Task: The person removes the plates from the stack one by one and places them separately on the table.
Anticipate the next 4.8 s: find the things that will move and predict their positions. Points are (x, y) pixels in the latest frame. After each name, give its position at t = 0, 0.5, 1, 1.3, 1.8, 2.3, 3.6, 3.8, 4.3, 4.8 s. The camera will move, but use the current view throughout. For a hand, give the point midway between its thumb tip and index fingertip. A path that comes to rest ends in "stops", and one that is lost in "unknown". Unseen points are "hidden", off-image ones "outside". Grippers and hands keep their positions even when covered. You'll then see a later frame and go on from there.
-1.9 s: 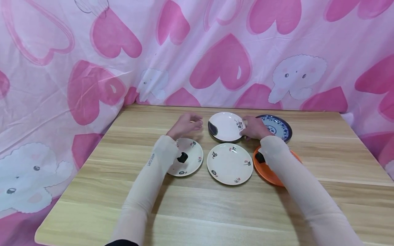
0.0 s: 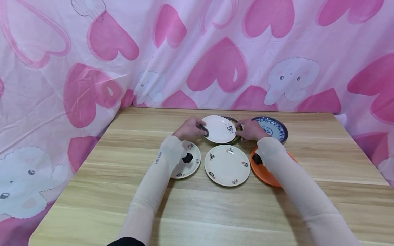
white plate with floral print and dark patch: (219, 129) (216, 129) (213, 127) (209, 125) (207, 124) (200, 124) (187, 124) stops
left hand: (207, 129) (205, 128) (200, 126) (197, 126) (195, 124) (188, 123) (174, 123) (174, 123) (173, 124) (172, 126)

